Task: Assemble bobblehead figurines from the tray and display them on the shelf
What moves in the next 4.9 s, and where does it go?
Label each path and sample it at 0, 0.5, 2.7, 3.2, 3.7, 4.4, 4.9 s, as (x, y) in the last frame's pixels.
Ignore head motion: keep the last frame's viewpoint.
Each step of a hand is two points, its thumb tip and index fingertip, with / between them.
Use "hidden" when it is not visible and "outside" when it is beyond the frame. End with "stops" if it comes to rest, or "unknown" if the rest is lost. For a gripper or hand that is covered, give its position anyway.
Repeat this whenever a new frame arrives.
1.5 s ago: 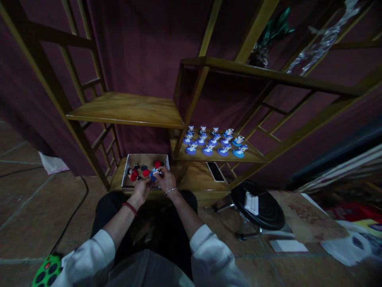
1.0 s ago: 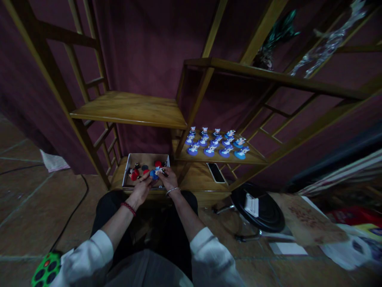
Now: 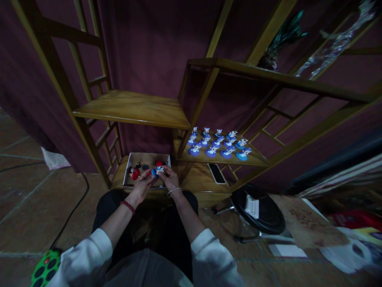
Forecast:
white cow bobblehead with black markings on blue base: (157, 171) (156, 172) (158, 181) stops
left hand: (154, 176)/(153, 169) (154, 176)/(153, 173) (159, 179)/(156, 177) stops
right hand: (159, 172)/(160, 167) (158, 173)/(159, 168) (160, 178)/(158, 177) stops

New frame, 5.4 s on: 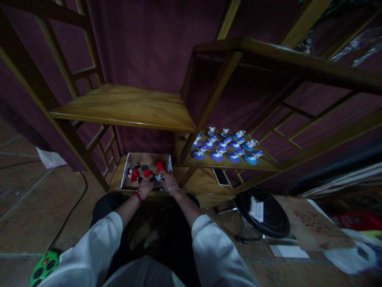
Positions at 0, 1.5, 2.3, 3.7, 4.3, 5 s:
white cow bobblehead with black markings on blue base: (158, 179) (161, 180) (174, 188) (233, 199) (278, 198) (287, 169)
left hand: (154, 182)/(157, 178) (160, 181)/(157, 177) (171, 187)/(170, 184) (228, 204)/(228, 194) (269, 205)/(270, 197) (267, 186)/(275, 177)
right hand: (160, 179)/(158, 175) (161, 180)/(160, 176) (171, 192)/(170, 183) (227, 207)/(228, 194) (269, 205)/(266, 194) (281, 175)/(282, 169)

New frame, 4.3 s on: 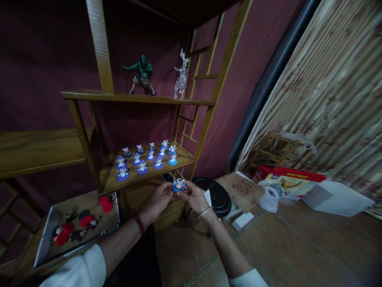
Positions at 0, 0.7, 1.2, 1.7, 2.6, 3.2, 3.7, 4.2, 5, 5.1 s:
white cow bobblehead with black markings on blue base: (178, 185) (188, 160) (183, 155) stops
left hand: (176, 193)/(177, 186) (180, 178)/(183, 168) (176, 178)/(182, 171) (176, 179)/(181, 173) (175, 180)/(181, 174) (170, 183)/(177, 175) (167, 185)/(173, 178) (166, 185)/(173, 181) stops
right hand: (177, 193)/(177, 184) (186, 165)/(188, 160) (182, 160)/(183, 154) (182, 161)/(182, 154) (186, 159)/(186, 152) (170, 165)/(168, 161) (175, 162)/(176, 156) (172, 160)/(175, 154) stops

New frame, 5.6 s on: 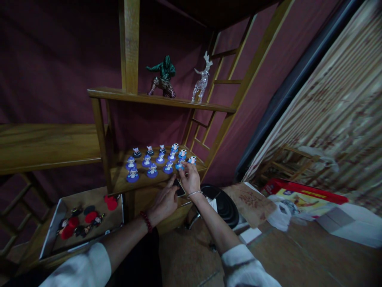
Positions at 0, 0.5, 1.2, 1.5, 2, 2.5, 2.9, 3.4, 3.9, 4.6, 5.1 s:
left hand: (174, 195)/(182, 190) (169, 198)/(177, 192) (166, 197)/(175, 193) (166, 198)/(174, 194) (166, 198)/(173, 194) (168, 198)/(172, 199) (167, 199)/(171, 200) (167, 199)/(172, 200) (167, 199)/(172, 201) (170, 200)/(174, 202) (172, 199)/(175, 200)
right hand: (181, 169)/(181, 164) (170, 171)/(171, 162) (168, 170)/(170, 162) (169, 170)/(169, 163) (173, 167)/(173, 161) (181, 168)/(184, 160) (179, 168)/(184, 160) (180, 166)/(183, 161) (180, 166)/(183, 160) (190, 181)/(187, 175) (190, 186)/(185, 181)

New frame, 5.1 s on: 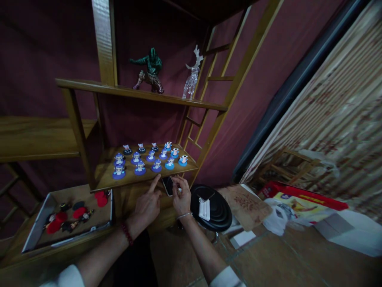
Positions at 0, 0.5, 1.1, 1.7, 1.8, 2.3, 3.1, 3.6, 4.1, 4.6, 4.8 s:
left hand: (158, 197)/(161, 198) (162, 194)/(165, 193) (175, 189)/(177, 188) (180, 187)/(182, 184) (180, 186)/(182, 183) (183, 186)/(184, 183) (183, 186)/(183, 172) (183, 187)/(184, 176) (191, 187)/(193, 177) (192, 182)/(195, 170) (193, 180)/(195, 170)
right hand: (177, 184)/(172, 179) (179, 175)/(176, 169) (181, 176)/(178, 171) (184, 174)/(180, 172) (184, 174)/(180, 173) (185, 174)/(181, 172) (185, 174)/(183, 173) (187, 174)/(184, 173) (195, 175)/(190, 172) (198, 170)/(195, 167) (196, 169)/(194, 166)

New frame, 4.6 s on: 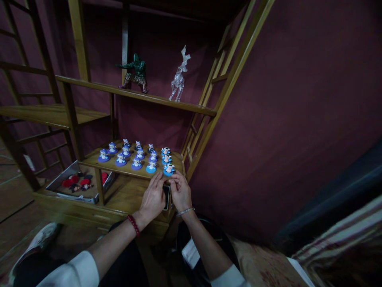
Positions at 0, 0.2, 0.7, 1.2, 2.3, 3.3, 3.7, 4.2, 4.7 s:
right hand: (173, 182)/(171, 177) (172, 180)/(171, 176) (171, 178)/(171, 175) (171, 178)/(172, 175) (168, 157)/(163, 152) (167, 161)/(163, 157) (167, 161)/(162, 157) (168, 162)/(163, 157) (170, 156)/(166, 151)

